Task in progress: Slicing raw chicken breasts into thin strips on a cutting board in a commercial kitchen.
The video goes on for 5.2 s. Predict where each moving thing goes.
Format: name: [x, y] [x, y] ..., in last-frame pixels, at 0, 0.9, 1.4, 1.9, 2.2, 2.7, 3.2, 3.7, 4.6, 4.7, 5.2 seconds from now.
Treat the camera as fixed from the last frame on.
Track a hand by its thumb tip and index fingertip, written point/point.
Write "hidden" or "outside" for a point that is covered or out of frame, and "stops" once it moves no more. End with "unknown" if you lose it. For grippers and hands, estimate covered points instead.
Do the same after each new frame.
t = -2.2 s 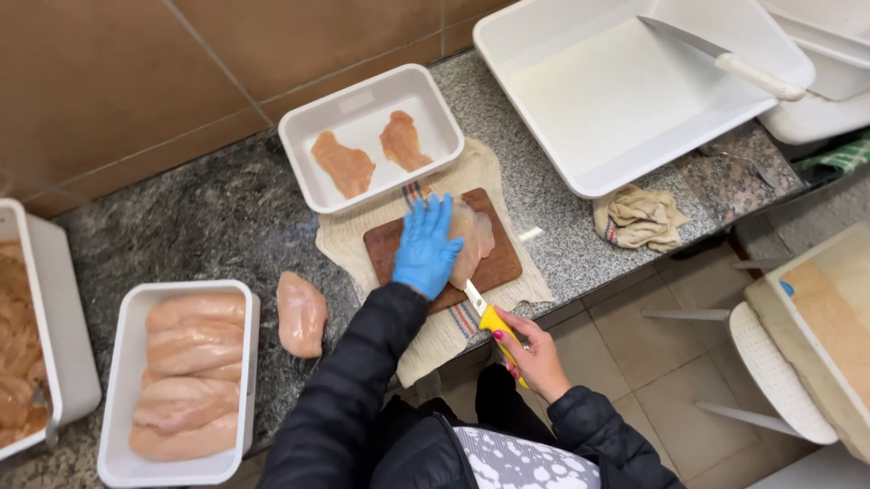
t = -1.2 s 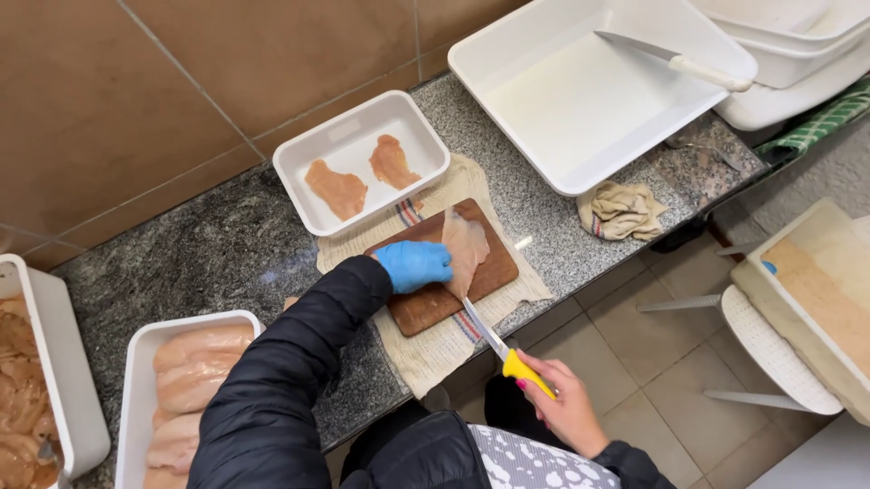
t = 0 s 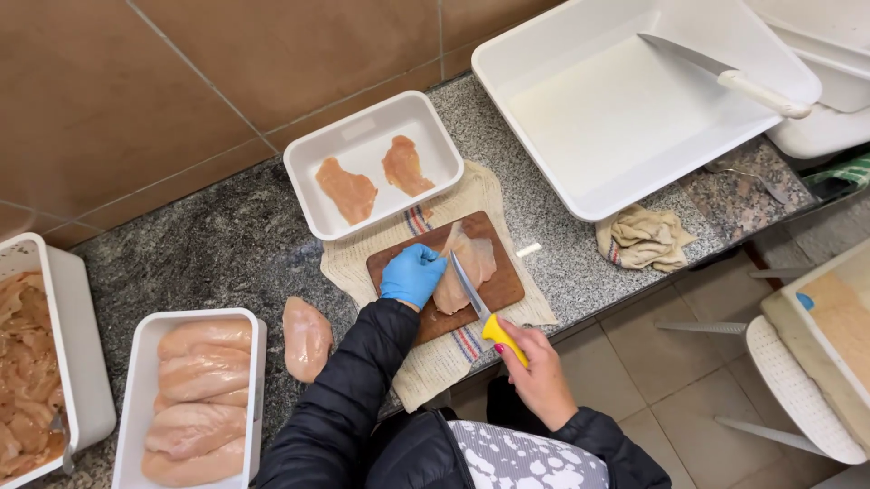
yellow-handled knife: [488, 322] [503, 353] [561, 366] [574, 349] [574, 286] [583, 247] [571, 251] [457, 283] [571, 278] [576, 280] [518, 283]
thin chicken fillet: [465, 268] [468, 262] [472, 268] [471, 257] [465, 241] [408, 149] [406, 152] [398, 166] stops
raw chicken breast: [306, 340] [306, 340] [306, 340] [306, 340] [306, 340] [305, 339] [304, 338] [304, 338] [430, 293] [430, 293] [452, 281]
left hand: [443, 262]/[432, 258] [436, 261]/[429, 261] [485, 313]/[451, 246] [470, 308]/[482, 282] [457, 260]/[463, 257] [399, 119]/[414, 114] [386, 160]/[367, 186] [320, 360]/[302, 342] [449, 229]/[414, 191] [421, 226]/[412, 220] [455, 302]/[442, 274]
right hand: [502, 348]/[498, 319] [522, 378]/[515, 349] [582, 394]/[576, 363] [589, 376]/[587, 346] [594, 307]/[583, 282] [611, 264]/[595, 243] [597, 272]/[582, 247] [484, 306]/[468, 278] [586, 315]/[581, 292] [586, 315]/[583, 298] [533, 304]/[542, 281]

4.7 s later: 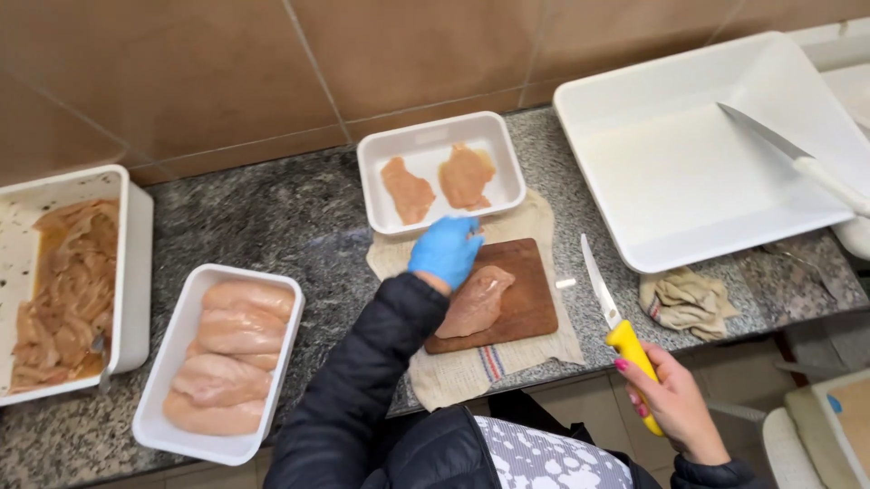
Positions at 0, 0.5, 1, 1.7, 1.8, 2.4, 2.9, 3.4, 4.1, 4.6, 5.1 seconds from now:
yellow-handled knife: [617, 327] [559, 315] [562, 293] [491, 302] [506, 290] [536, 315] [529, 307] [573, 337] [500, 334] [479, 372] [553, 396]
raw chicken breast: [474, 302] [497, 297] [503, 306] [503, 306] [497, 311] [507, 306] [489, 311] [490, 310] [475, 310] stops
narrow chicken tender strip: hidden hidden hidden hidden hidden hidden hidden hidden hidden [451, 313] [410, 305]
left hand: [482, 239]/[475, 232] [492, 319]/[487, 290] [484, 279]/[458, 241] [468, 269]/[460, 252] [483, 276]/[482, 267] [506, 333]/[505, 323] [467, 341]/[466, 335] [495, 343]/[495, 312] [472, 302]/[464, 291] [465, 314]/[460, 309] [420, 295]/[425, 293]
right hand: [621, 364]/[619, 347] [570, 339]/[582, 320] [551, 328]/[569, 313] [473, 340]/[480, 331] [488, 331]/[495, 321] [543, 337]/[557, 322] [533, 328]/[547, 313] [564, 367]/[593, 356] [510, 351]/[520, 349] [489, 386]/[498, 385] [561, 413]/[558, 414]

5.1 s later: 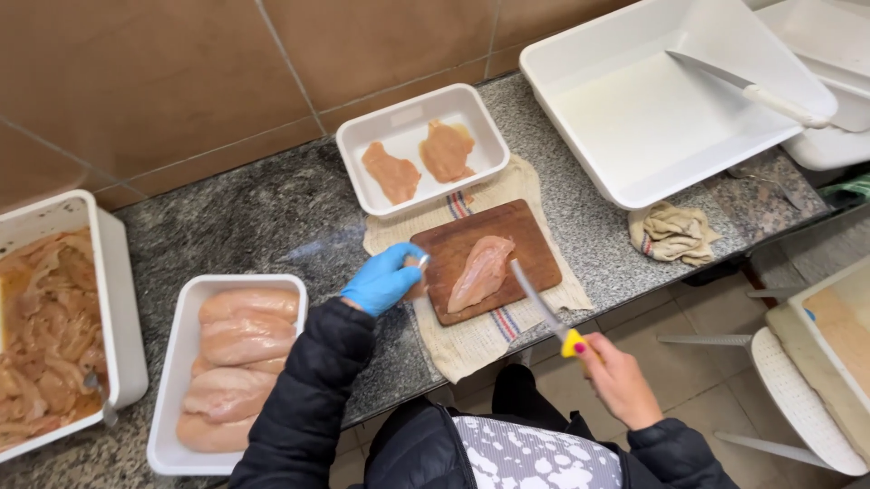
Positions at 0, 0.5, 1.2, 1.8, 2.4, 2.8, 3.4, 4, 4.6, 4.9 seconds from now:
yellow-handled knife: [567, 337] [589, 304] [628, 288] [568, 272] [555, 246] [550, 253] [534, 261] [534, 292] [530, 310] [527, 326]
raw chicken breast: [480, 273] [487, 268] [511, 261] [511, 253] [518, 253] [524, 246] [518, 253] [524, 254] [524, 263] [524, 268]
narrow chicken tender strip: [415, 277] [389, 288] stops
left hand: [423, 265]/[426, 263] [489, 242]/[487, 233] [532, 248]/[526, 241] [516, 277]/[477, 202] [547, 287]/[514, 228] [550, 285]/[518, 227] [543, 270]/[521, 223] [538, 267]/[521, 223] [546, 271]/[532, 225] [547, 270]/[531, 224]
right hand: [578, 349]/[574, 352] [601, 317]/[595, 320] [639, 298]/[626, 305] [589, 292]/[583, 270] [579, 262]/[571, 244] [570, 265]/[561, 254] [553, 282]/[545, 263] [552, 308]/[545, 289] [551, 325]/[543, 309] [547, 336]/[539, 322]

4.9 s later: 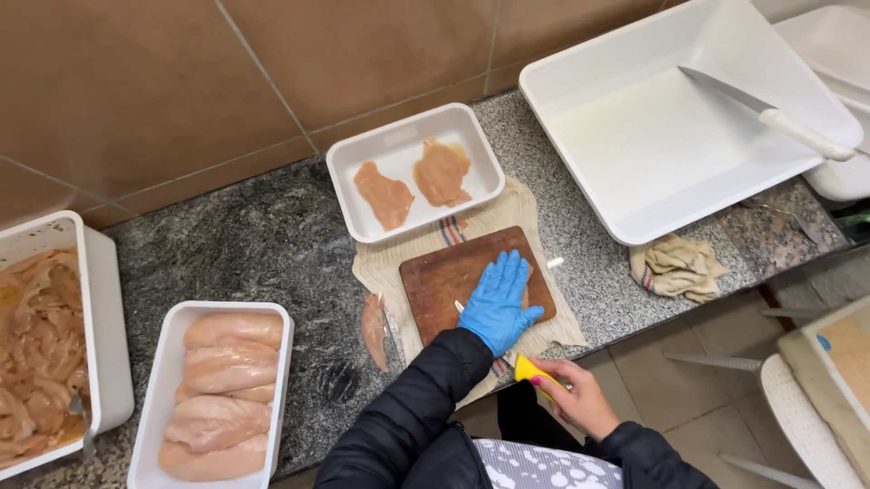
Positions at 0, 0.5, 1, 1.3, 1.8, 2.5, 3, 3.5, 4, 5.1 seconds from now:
yellow-handled knife: [517, 364] [514, 383] [611, 386] [635, 356] [612, 333] [599, 304] [613, 318] [575, 319] [555, 305] [536, 319]
raw chicken breast: [513, 309] [513, 317] [499, 306] [497, 303] [497, 303] [497, 303] [497, 303] [509, 281] [509, 297] [515, 305]
thin chicken slice: hidden hidden hidden [512, 285] [498, 287] [373, 190] [386, 191] stops
left hand: [538, 310]/[523, 261] [545, 336]/[524, 272] [495, 279]/[502, 267] [508, 281]/[503, 267] [489, 283]/[486, 275] [371, 156]/[368, 152] [455, 232]/[457, 228] [526, 288]/[496, 228] [538, 316]/[512, 256] [534, 301]/[515, 253]
right hand: [537, 377]/[530, 360] [535, 399]/[527, 382] [632, 416]/[618, 392] [660, 389]/[652, 361] [638, 363]/[629, 336] [626, 331]/[616, 307] [637, 345]/[629, 324] [594, 348]/[592, 322] [572, 331]/[569, 307] [551, 337]/[548, 314]

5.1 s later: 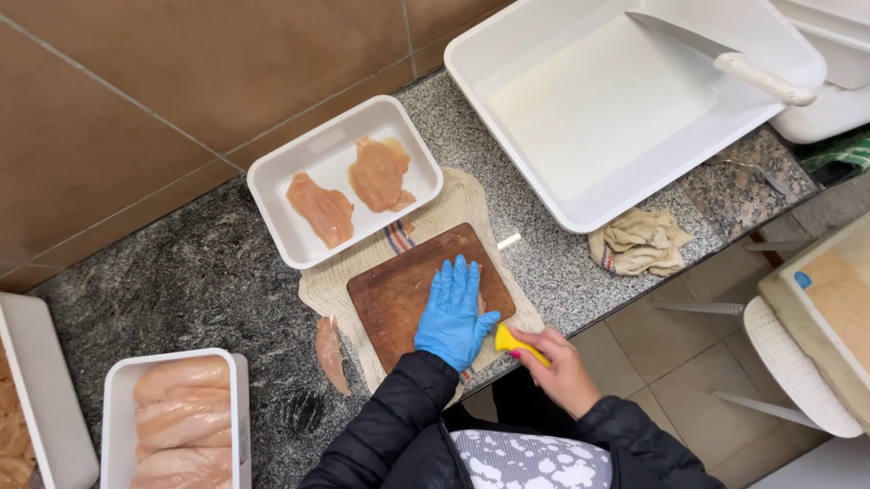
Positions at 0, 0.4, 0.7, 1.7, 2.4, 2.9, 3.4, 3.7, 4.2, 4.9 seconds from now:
yellow-handled knife: [499, 336] [497, 349] [492, 358] [505, 398] [604, 442] [578, 396] [556, 371] [520, 388] [479, 404] [506, 426]
thin chicken slice: hidden hidden hidden hidden hidden hidden [468, 323] [421, 364] [419, 372] [376, 290]
left hand: [496, 315]/[472, 266] [499, 314]/[477, 266] [500, 313]/[476, 266] [504, 323]/[491, 264] [480, 312]/[496, 281] [477, 321]/[480, 292] [462, 346]/[461, 324] [393, 385]/[402, 366] [395, 392]/[403, 374] [374, 281]/[382, 267]
right hand: [516, 353]/[511, 329] [514, 365]/[509, 340] [509, 369]/[502, 349] [524, 416]/[519, 392] [625, 480]/[616, 447] [599, 429]/[593, 399] [574, 402]/[570, 373] [540, 415]/[535, 382] [495, 430]/[495, 400] [528, 458]/[523, 427]

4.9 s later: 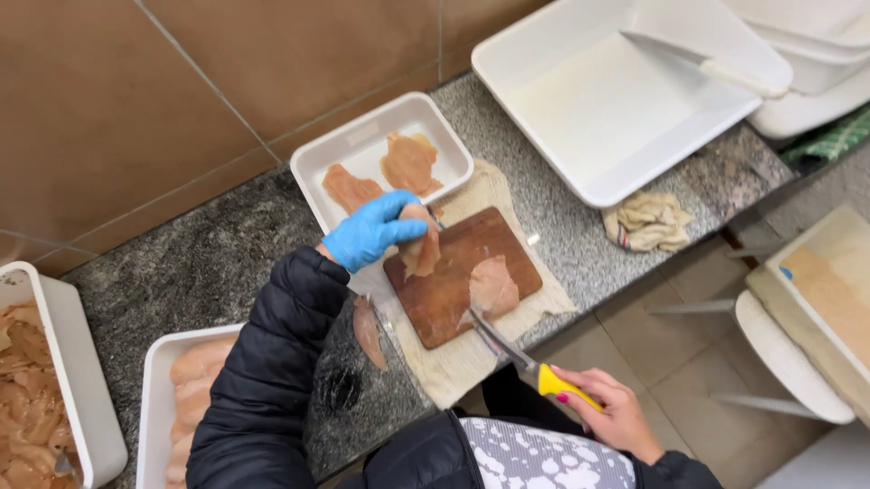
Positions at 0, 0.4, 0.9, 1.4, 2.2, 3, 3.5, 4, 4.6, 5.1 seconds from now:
yellow-handled knife: [538, 372] [579, 304] [605, 301] [609, 312] [585, 307] [548, 286] [558, 315] [525, 306] [475, 292] [543, 321]
raw chicken breast: [492, 288] [492, 288] [492, 288] [491, 292] [353, 192] stops
narrow chicken tender strip: [368, 331] [368, 331] [368, 331] [368, 331] [368, 331] [372, 336] [391, 340] [429, 291] [430, 304] [439, 308]
thin chicken slice: [419, 240] [412, 146] [411, 168] stops
left hand: [421, 226]/[425, 218] [406, 120]/[405, 118] [435, 135]/[435, 129] [508, 274]/[501, 261] [349, 157]/[342, 151] [371, 303]/[349, 297] [401, 329]/[392, 329] [412, 270]/[406, 266] [434, 300]/[432, 292] [451, 266]/[453, 264]
right hand: [562, 398]/[555, 371] [599, 332]/[595, 305] [622, 326]/[622, 303] [627, 339]/[626, 313] [605, 333]/[602, 308] [567, 310]/[564, 281] [575, 342]/[572, 312] [543, 336]/[538, 305] [494, 316]/[478, 292] [586, 352]/[550, 328]

